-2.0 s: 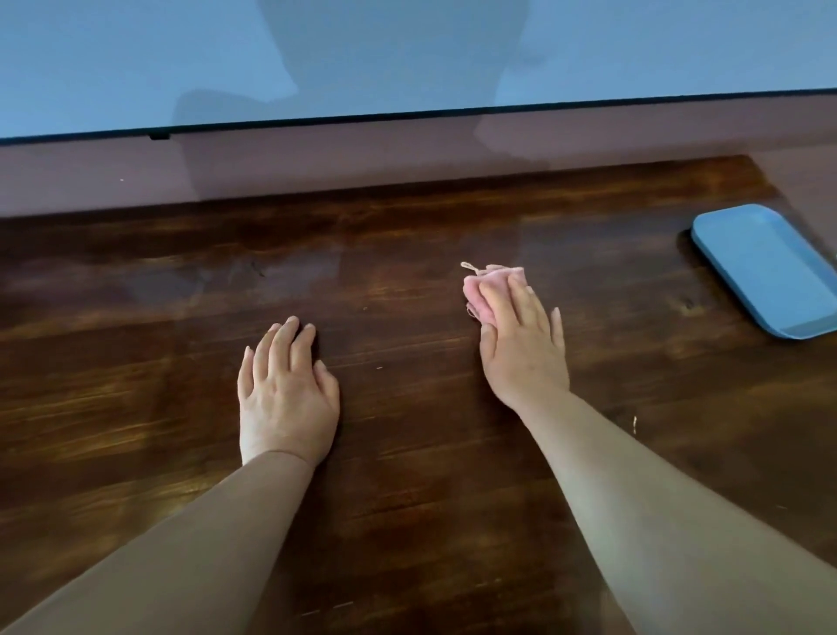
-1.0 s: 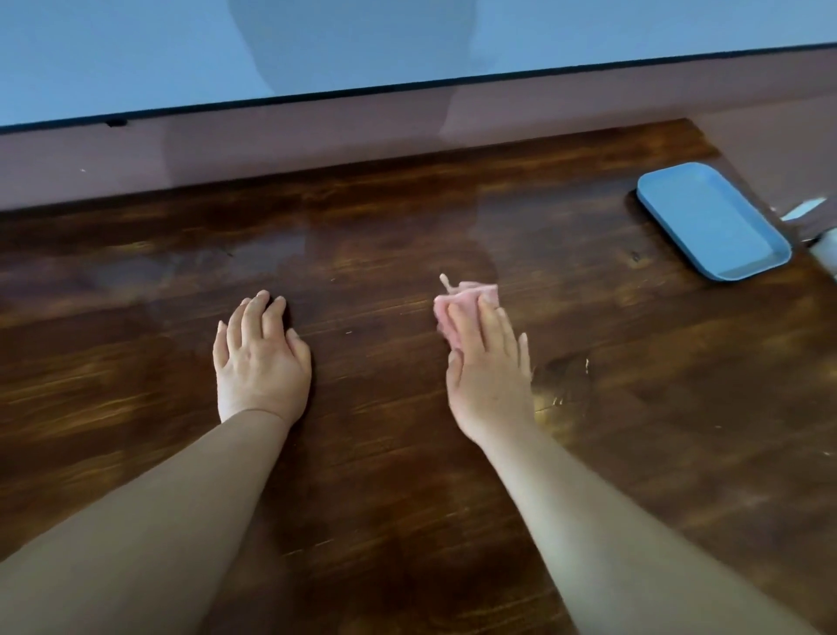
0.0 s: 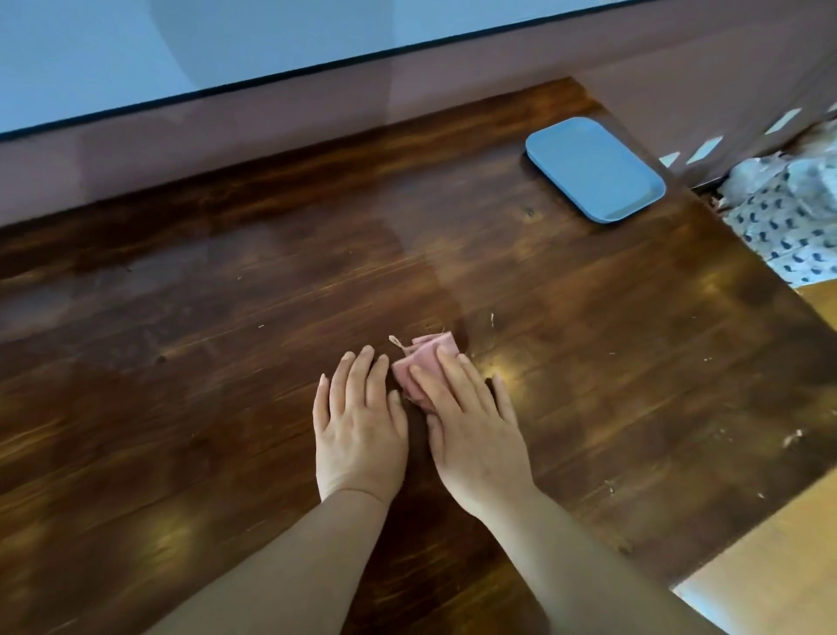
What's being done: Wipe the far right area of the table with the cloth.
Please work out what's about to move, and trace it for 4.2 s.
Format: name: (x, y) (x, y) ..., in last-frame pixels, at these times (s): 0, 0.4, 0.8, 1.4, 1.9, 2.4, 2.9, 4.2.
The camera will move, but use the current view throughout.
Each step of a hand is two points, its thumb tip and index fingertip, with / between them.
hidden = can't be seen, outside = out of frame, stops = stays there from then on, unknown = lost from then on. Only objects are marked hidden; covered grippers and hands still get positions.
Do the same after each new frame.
pink cloth: (426, 367) (431, 377) (448, 384) (483, 363) (509, 357) (531, 378) (537, 444) (600, 557)
left hand: (387, 391)/(375, 361) (387, 392)/(375, 361) (389, 391)/(377, 360) (387, 392)/(375, 360) (388, 390)/(376, 358) (388, 392)/(374, 357) (476, 446)/(454, 392) (500, 491)/(488, 445)
right hand: (434, 414)/(423, 358) (435, 430)/(424, 371) (451, 435)/(443, 373) (488, 401)/(489, 344) (509, 391)/(518, 334) (526, 417)/(536, 358) (517, 490)/(543, 430) (564, 612)/(596, 547)

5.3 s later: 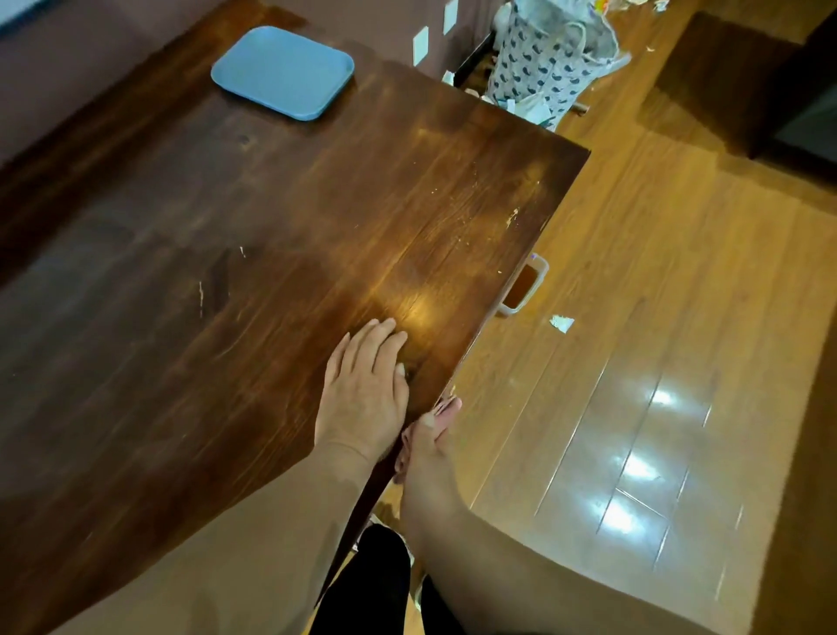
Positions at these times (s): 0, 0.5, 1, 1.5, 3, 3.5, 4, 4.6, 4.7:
pink cloth: (432, 428) (462, 367) (465, 299) (415, 295) (317, 247) (282, 227) (241, 261) (163, 227) (156, 221)
left hand: (394, 362)/(395, 335) (394, 363)/(396, 336) (395, 363)/(398, 337) (384, 357)/(383, 327) (253, 291)/(225, 274) (229, 289)/(214, 268) (115, 270)/(78, 265) (120, 266)/(84, 267) (120, 268)/(85, 267)
right hand: (433, 399)/(419, 402) (448, 356)/(470, 334) (445, 331)/(463, 283) (407, 330)/(408, 284) (334, 283)/(305, 236) (294, 255)/(267, 219) (266, 284)/(232, 260) (191, 247)/(149, 228) (181, 248)/(136, 222)

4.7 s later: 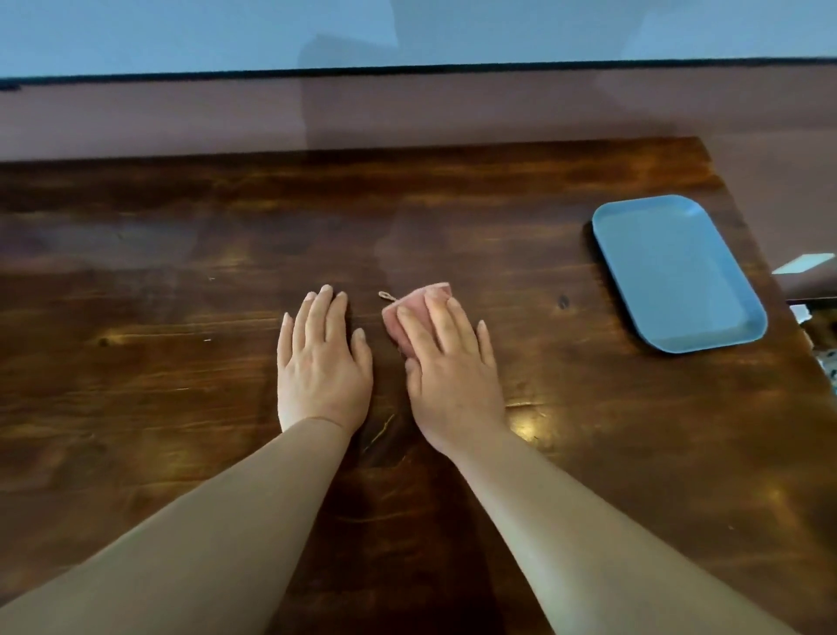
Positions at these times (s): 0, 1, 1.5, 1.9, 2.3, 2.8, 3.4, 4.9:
pink cloth: (418, 316) (379, 304) (379, 241) (383, 220) (396, 185) (464, 157) (500, 154) (442, 226)
right hand: (412, 357)/(403, 302) (384, 338)/(365, 296) (392, 269)/(367, 233) (395, 239)/(374, 207) (407, 201)/(388, 172) (456, 178)/(459, 142) (498, 173)/(497, 140) (453, 249)/(438, 211)

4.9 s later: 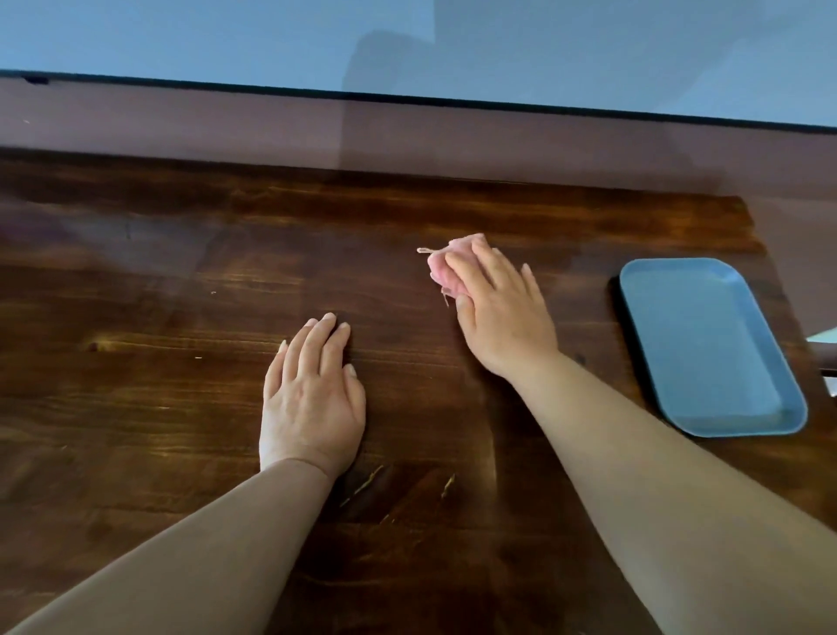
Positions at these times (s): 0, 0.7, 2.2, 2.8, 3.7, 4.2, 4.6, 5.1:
pink cloth: (459, 264) (491, 283) (528, 344) (502, 427) (526, 528) (617, 584) (639, 633) outside
left hand: (345, 366)/(338, 329) (343, 367)/(336, 329) (344, 365)/(338, 329) (345, 365)/(338, 329) (375, 380)/(351, 329) (529, 596)/(531, 499) outside/(529, 561) outside/(536, 548)
right hand: (468, 290)/(456, 248) (478, 314)/(487, 263) (527, 377)/(534, 325) (491, 473)/(503, 407) (514, 595)/(526, 515) (596, 634)/(642, 570) outside/(663, 620) outside

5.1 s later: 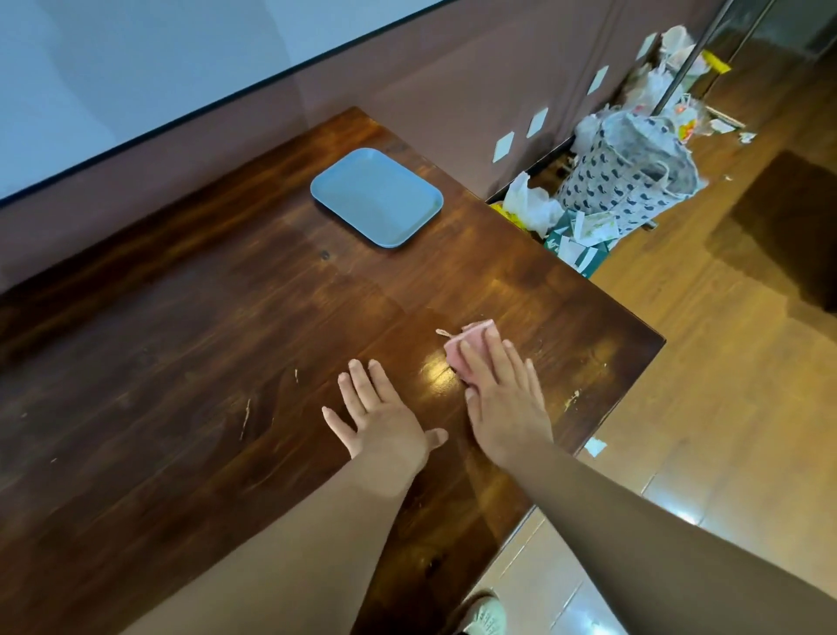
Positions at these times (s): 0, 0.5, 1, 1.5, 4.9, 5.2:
pink cloth: (473, 351) (471, 392) (507, 407) (539, 427) (509, 331) (514, 325)
left hand: (442, 429)/(362, 359) (446, 443)/(363, 344) (448, 440)/(368, 343) (482, 463)/(417, 379) (492, 482)/(445, 370) (483, 447)/(454, 356)
right hand: (471, 383)/(473, 333) (478, 434)/(469, 379) (519, 444)/(512, 393) (544, 464)/(550, 409) (507, 356)/(503, 314) (519, 348)/(515, 305)

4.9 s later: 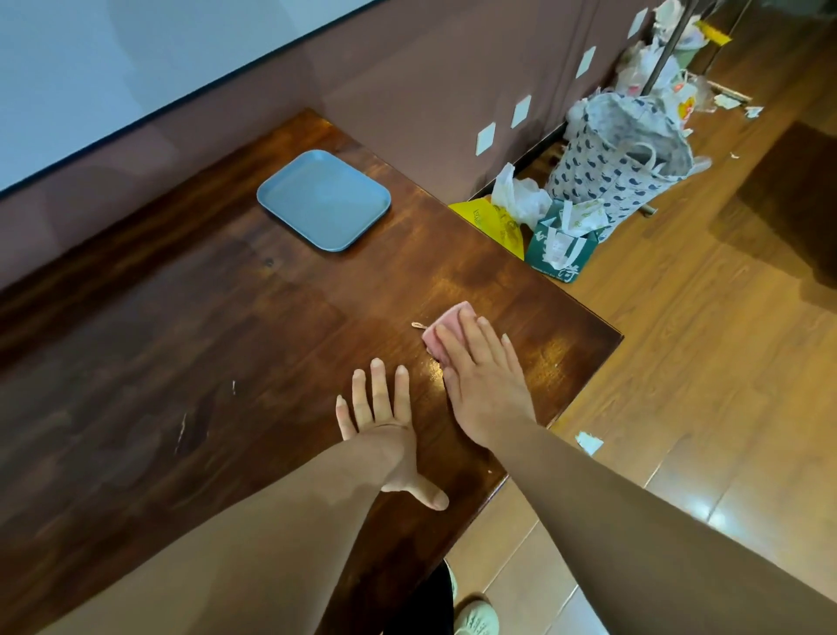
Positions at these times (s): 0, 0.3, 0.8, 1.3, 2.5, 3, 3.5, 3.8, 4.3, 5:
pink cloth: (451, 334) (458, 326) (496, 309) (542, 335) (499, 267) (463, 261) (449, 285) (451, 240) (391, 307) (346, 309)
blue plastic tray: (323, 199) (323, 199) (323, 199) (323, 199) (323, 199) (323, 198) (326, 206) (329, 228) (245, 280) (164, 313)
left hand: (438, 492)/(394, 375) (427, 455)/(399, 361) (443, 405)/(452, 290) (439, 407)/(459, 294) (450, 407)/(461, 291) (356, 233)/(324, 249) (327, 246)/(322, 251) (303, 281)/(303, 265) (240, 336)/(227, 334) (188, 378)/(176, 375)
right hand: (449, 360)/(445, 315) (464, 351)/(458, 306) (501, 335)/(500, 290) (542, 369)/(542, 322) (487, 294)/(499, 250) (457, 295)/(461, 244) (449, 314)/(445, 269) (443, 267)/(449, 221) (395, 343)/(384, 297) (356, 343)/(334, 302)

